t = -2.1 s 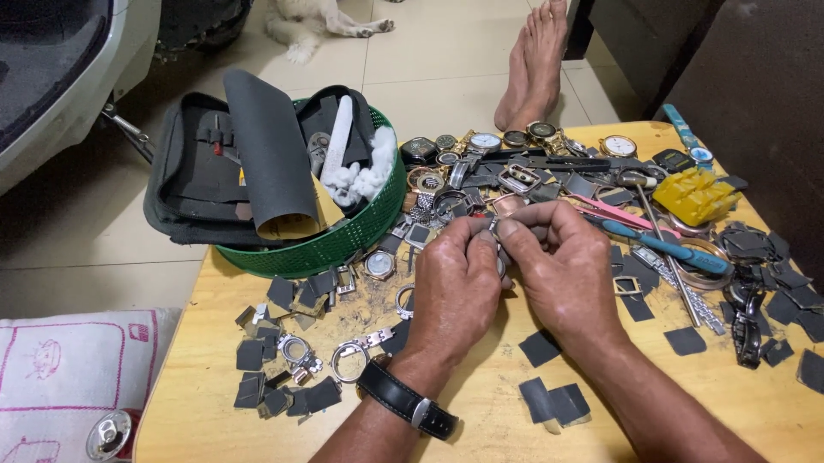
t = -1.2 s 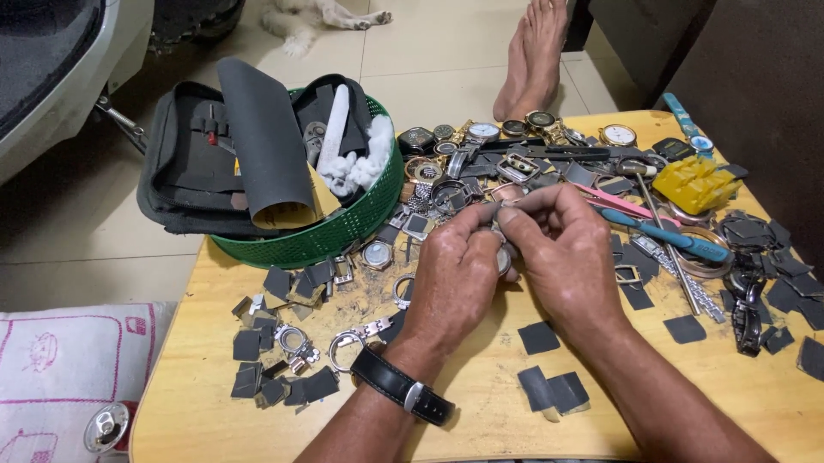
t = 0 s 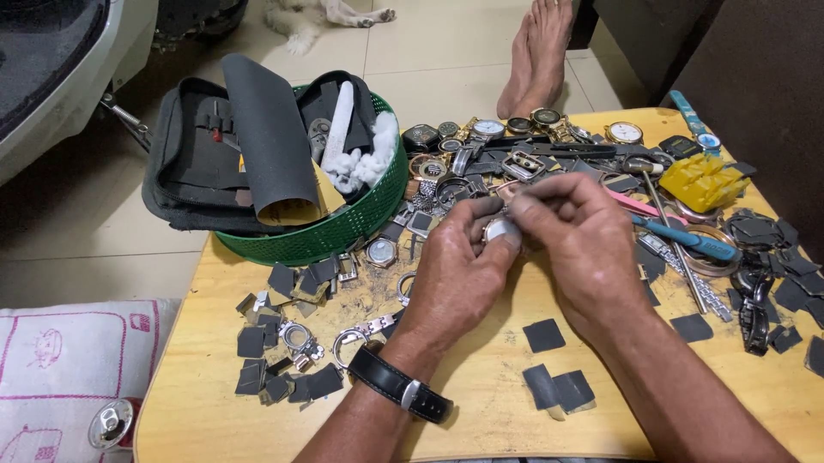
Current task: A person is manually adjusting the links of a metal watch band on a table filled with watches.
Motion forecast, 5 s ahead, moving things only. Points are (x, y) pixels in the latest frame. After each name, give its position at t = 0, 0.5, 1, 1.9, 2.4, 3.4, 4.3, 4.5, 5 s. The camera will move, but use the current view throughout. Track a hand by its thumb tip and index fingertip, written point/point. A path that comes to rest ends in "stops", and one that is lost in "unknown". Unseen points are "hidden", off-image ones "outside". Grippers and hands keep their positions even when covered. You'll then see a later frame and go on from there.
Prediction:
silver metal-band watch: (500, 228) (501, 228) (500, 229) (503, 232) (497, 235) (520, 220) (506, 231) (508, 233) (511, 222)
left hand: (508, 242)/(498, 203) (509, 238)/(490, 198) (509, 239)/(498, 202) (504, 241)/(499, 204) (498, 244)/(499, 206) (512, 233)/(524, 236) (493, 215)/(512, 202) (498, 221)/(513, 193) (503, 230)/(507, 210)
right hand: (519, 202)/(532, 189) (512, 199)/(526, 179) (509, 203)/(527, 178) (516, 200)/(530, 181) (514, 196)/(536, 177) (533, 183)/(548, 164) (504, 199)/(518, 195) (514, 187)/(525, 194) (518, 191)/(542, 172)

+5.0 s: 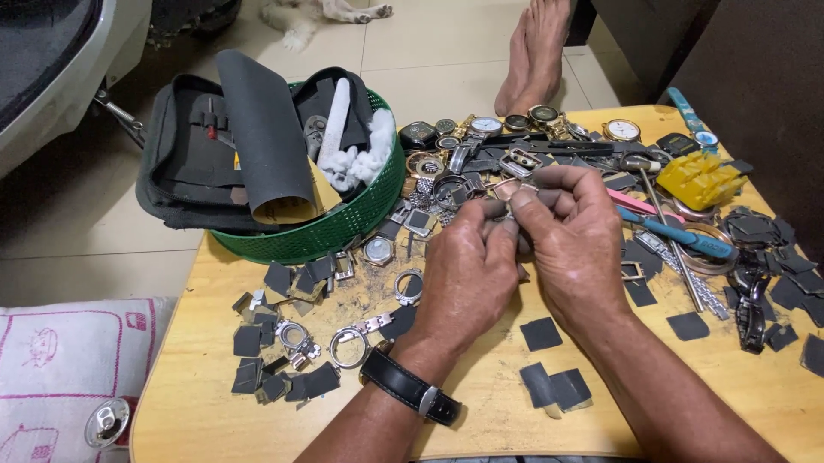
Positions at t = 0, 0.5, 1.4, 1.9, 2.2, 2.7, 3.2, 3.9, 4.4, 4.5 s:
silver metal-band watch: (510, 221) (515, 232) (515, 231) (511, 238) (509, 242) (511, 235) (508, 247) (511, 222) (504, 233) (500, 246)
left hand: (502, 229)/(506, 210) (502, 231)/(519, 234) (501, 233)/(517, 235) (496, 228)/(520, 231) (491, 227)/(516, 225) (499, 228)/(519, 229) (493, 224)/(517, 224) (500, 221)/(517, 225) (485, 213)/(505, 205) (487, 210)/(505, 199)
right hand: (516, 190)/(540, 172) (515, 197)/(529, 174) (506, 195)/(532, 170) (511, 190)/(534, 170) (510, 193)/(531, 171) (519, 181)/(534, 170) (504, 194)/(517, 179) (526, 178)/(533, 173) (497, 192)/(509, 182) (501, 187)/(514, 180)

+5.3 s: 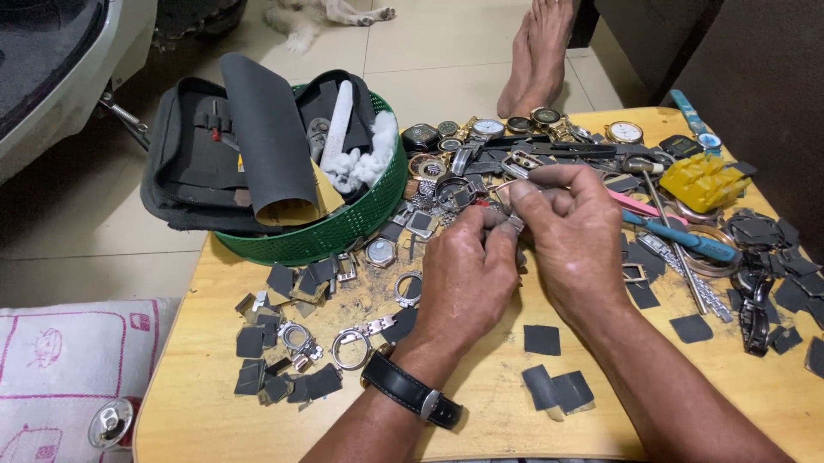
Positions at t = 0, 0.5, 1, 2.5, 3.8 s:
silver metal-band watch: (515, 226) (514, 220) (510, 218) (513, 259) (533, 223)
left hand: (500, 233)/(514, 229) (504, 232)/(519, 234) (500, 226)/(519, 197) (491, 230)/(516, 218) (512, 226)/(527, 230)
right hand: (522, 182)/(538, 166) (515, 186)/(526, 174) (508, 192)/(527, 169) (500, 200)/(513, 188) (543, 191)/(560, 178)

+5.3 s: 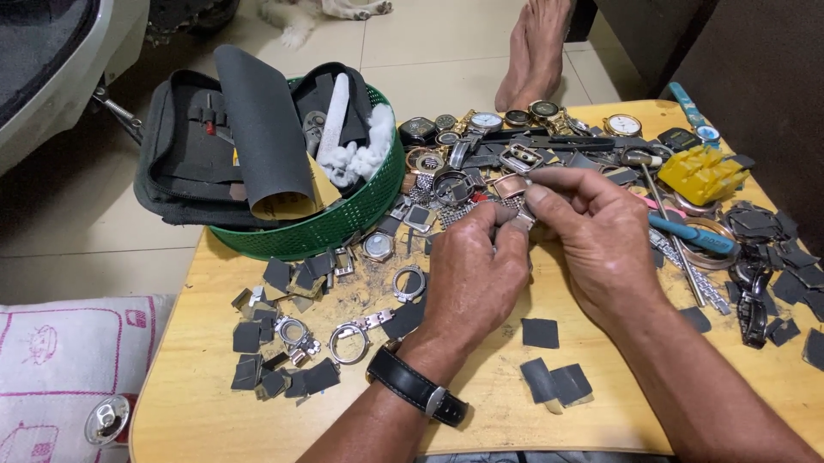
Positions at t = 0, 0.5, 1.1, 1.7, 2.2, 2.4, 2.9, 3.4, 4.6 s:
silver metal-band watch: (524, 221) (527, 219) (525, 220) (521, 223) (517, 217) (524, 216) (517, 246) (527, 238) (532, 222)
left hand: (510, 228)/(525, 233) (513, 233)/(524, 233) (515, 227)/(521, 236) (508, 228)/(517, 229) (510, 236)/(527, 219) (515, 229)/(526, 218) (506, 229)/(528, 213) (530, 230)/(539, 202) (518, 242)/(510, 187)
right hand: (531, 186)/(539, 170) (539, 193)/(544, 175) (535, 207)/(543, 172) (533, 203)/(539, 175) (527, 206)/(535, 174) (542, 195)/(550, 173) (518, 207)/(524, 198) (533, 196)/(544, 194) (546, 201)/(559, 166)

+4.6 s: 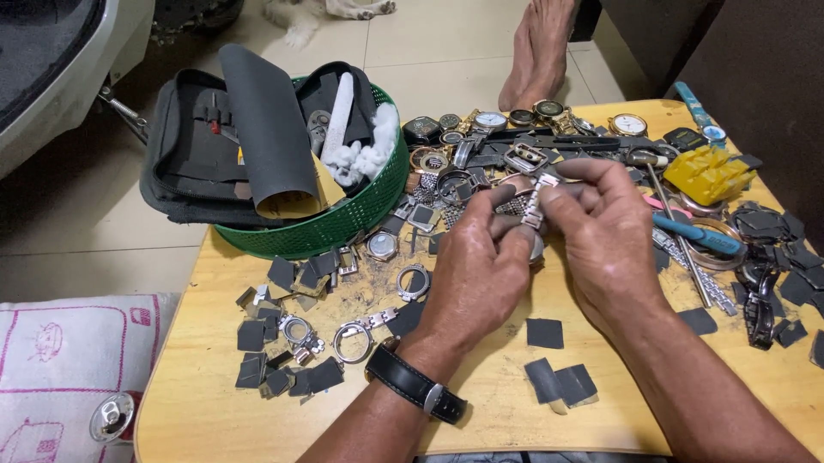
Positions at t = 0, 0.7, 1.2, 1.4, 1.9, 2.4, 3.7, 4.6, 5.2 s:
left hand: (520, 241)/(512, 186) (524, 239)/(511, 176) (515, 238)/(499, 181) (514, 237)/(502, 184) (511, 237)/(500, 184) (511, 242)/(498, 183) (510, 242)/(493, 180) (528, 232)/(523, 228) (523, 231)/(524, 233)
right hand: (548, 200)/(562, 164) (535, 201)/(538, 184) (534, 216)/(541, 171) (540, 203)/(543, 174) (524, 225)/(524, 185) (528, 202)/(533, 184) (531, 216)/(545, 174) (541, 209)/(551, 168) (542, 212)/(545, 176)

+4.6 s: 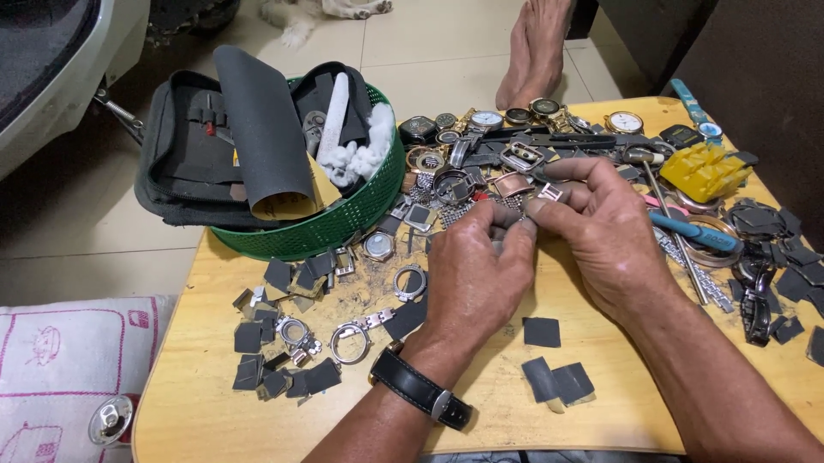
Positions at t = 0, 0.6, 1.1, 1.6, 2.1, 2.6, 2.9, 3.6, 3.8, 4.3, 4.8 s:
silver metal-band watch: (532, 216) (528, 217) (520, 223) (527, 218) (528, 218) (525, 217) (518, 219) (504, 224) (507, 219) (501, 229) (504, 226)
small folded sandpaper piece: hidden (536, 198) (532, 195) (544, 187) (537, 192) (531, 198) (527, 201) (543, 199) (517, 203) hidden hidden
left hand: (525, 230)/(521, 227) (521, 230)/(522, 232) (509, 234)/(521, 218) (518, 228)/(520, 229) (514, 227)/(517, 230) (510, 226)/(517, 232) (506, 226)/(514, 223) (500, 220)/(508, 210) (501, 227)/(518, 201) (513, 232)/(521, 187) (512, 239)/(500, 177)
right hand: (538, 207)/(548, 166) (539, 210)/(542, 175) (536, 208)/(537, 176) (544, 202)/(550, 174) (543, 204)/(548, 165) (535, 209)/(538, 173) (539, 196)/(531, 178) (556, 191)/(557, 171) (524, 214)/(525, 195) (526, 205)/(534, 197) (516, 216)/(516, 193)

